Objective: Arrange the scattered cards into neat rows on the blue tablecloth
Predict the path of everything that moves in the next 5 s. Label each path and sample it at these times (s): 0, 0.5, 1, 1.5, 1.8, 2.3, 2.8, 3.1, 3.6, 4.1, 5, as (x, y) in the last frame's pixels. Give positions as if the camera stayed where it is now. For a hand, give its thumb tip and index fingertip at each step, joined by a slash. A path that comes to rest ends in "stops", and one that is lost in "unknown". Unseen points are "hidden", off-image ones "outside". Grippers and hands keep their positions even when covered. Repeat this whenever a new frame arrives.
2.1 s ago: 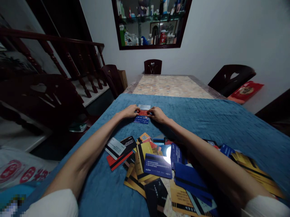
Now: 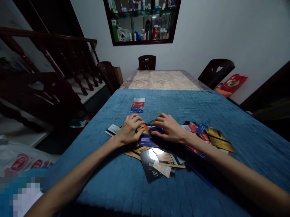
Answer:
purple-blue card with white text: (149, 141) (149, 141) (147, 143) (149, 134) (150, 132) (150, 129) (150, 124) (151, 128) (148, 133) (146, 129) (146, 121)
left hand: (145, 128)/(147, 126) (146, 146)/(148, 133) (147, 148)/(151, 138) (144, 134)/(146, 136) (142, 133)/(149, 131) (141, 131)/(145, 131) (143, 131)/(147, 132) (141, 130)/(145, 128) (143, 131)/(146, 126) (138, 125)/(140, 125) (138, 127)/(142, 114)
right hand: (151, 133)/(149, 129) (152, 149)/(149, 135) (156, 148)/(151, 139) (156, 135)/(156, 138) (160, 134)/(156, 135) (158, 133)/(154, 129) (156, 125)/(154, 127) (155, 124)/(152, 124) (151, 127)/(149, 128) (151, 133)/(146, 123) (153, 125)/(149, 116)

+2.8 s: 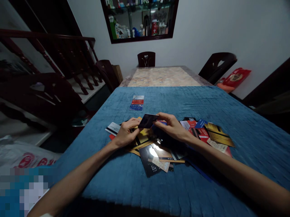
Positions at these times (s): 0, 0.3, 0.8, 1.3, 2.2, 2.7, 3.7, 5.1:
purple-blue card with white text: (148, 121) (149, 125) (146, 129) (145, 126) (144, 117) (136, 107) stops
left hand: (142, 128)/(146, 128) (139, 127)/(143, 125) (141, 128)/(144, 123) (137, 123)/(139, 122) (136, 124)/(140, 111) (130, 112)/(133, 104) (131, 111)/(132, 109) (130, 110)/(133, 108)
right hand: (153, 122)/(152, 123) (153, 120)/(150, 121) (149, 124)/(148, 125) (150, 130)/(145, 120) (152, 122)/(148, 113) (142, 112)/(140, 104) (141, 111)/(140, 108) (143, 111)/(141, 108)

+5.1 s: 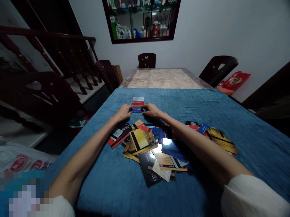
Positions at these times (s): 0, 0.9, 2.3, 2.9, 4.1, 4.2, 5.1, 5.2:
yellow-gold card with large characters: (139, 139) (139, 139) (139, 139) (143, 139) (145, 133) stops
left hand: (130, 112)/(133, 110) (135, 119)/(138, 116) (135, 148)/(141, 140) (138, 148)/(139, 147) (136, 132)/(141, 130) stops
right hand: (143, 113)/(141, 110) (150, 120)/(146, 118) (147, 152)/(145, 142) (154, 148)/(148, 143) (155, 131)/(147, 126) (155, 131)/(147, 126) (153, 135)/(146, 126) (153, 135)/(146, 126)

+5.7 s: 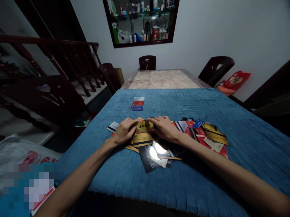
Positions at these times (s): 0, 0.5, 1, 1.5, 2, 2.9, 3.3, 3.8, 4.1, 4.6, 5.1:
yellow-gold card with large characters: (144, 127) (143, 126) (141, 122) (135, 112) stops
left hand: (136, 126)/(140, 123) (135, 127)/(140, 121) (135, 128)/(138, 118) (130, 118)/(132, 110) (129, 117)/(131, 112) (131, 117)/(132, 115) (131, 116)/(132, 115) (133, 117)/(135, 113) (137, 127)/(139, 122) (140, 145)/(140, 133) (140, 150)/(139, 140)
right hand: (153, 129)/(145, 122) (152, 130)/(145, 121) (149, 127)/(145, 119) (140, 118)/(139, 111) (138, 116)/(139, 113) (139, 117)/(141, 115) (139, 116)/(141, 116) (140, 116)/(139, 113) (144, 123)/(142, 120) (150, 143)/(145, 131) (150, 146)/(147, 140)

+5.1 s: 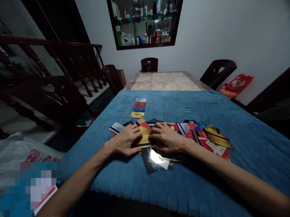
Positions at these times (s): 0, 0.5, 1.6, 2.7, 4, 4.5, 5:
gold card with black stripe: (145, 137) (145, 138) (145, 135) (145, 132) (148, 129) (149, 126) (151, 124)
left hand: (142, 151)/(141, 141) (141, 150)/(139, 144) (136, 136)/(141, 137) (137, 131)/(142, 129) (140, 130)/(143, 124) (143, 131)/(147, 121) (145, 129)/(149, 118)
right hand: (152, 147)/(149, 142) (153, 149)/(151, 144) (155, 134)/(148, 133) (153, 134)/(148, 126) (157, 130)/(150, 123) (159, 129)/(153, 121) (161, 128)/(156, 119)

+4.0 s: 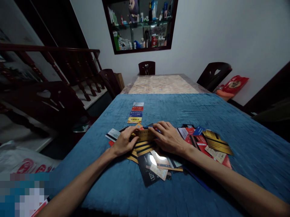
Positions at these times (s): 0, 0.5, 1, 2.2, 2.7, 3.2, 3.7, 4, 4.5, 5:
gold card with black stripe: (145, 135) (147, 132) (149, 129) (150, 102) (150, 102) (150, 102) (150, 103) (151, 103) stops
left hand: (137, 137)/(140, 131) (140, 138)/(144, 128) (142, 136)/(146, 124) (147, 107)/(148, 104) (146, 107)/(147, 103) (146, 107)/(147, 104) (146, 107)/(147, 105) (145, 106)/(147, 106) (150, 110)/(154, 107) (164, 127)/(171, 122)
right hand: (155, 136)/(147, 129) (156, 136)/(150, 127) (158, 134)/(153, 125) (155, 107)/(154, 104) (155, 106)/(153, 104) (154, 106)/(153, 104) (154, 106)/(152, 104) (155, 106)/(154, 102) (164, 110)/(161, 107) (183, 126)/(177, 124)

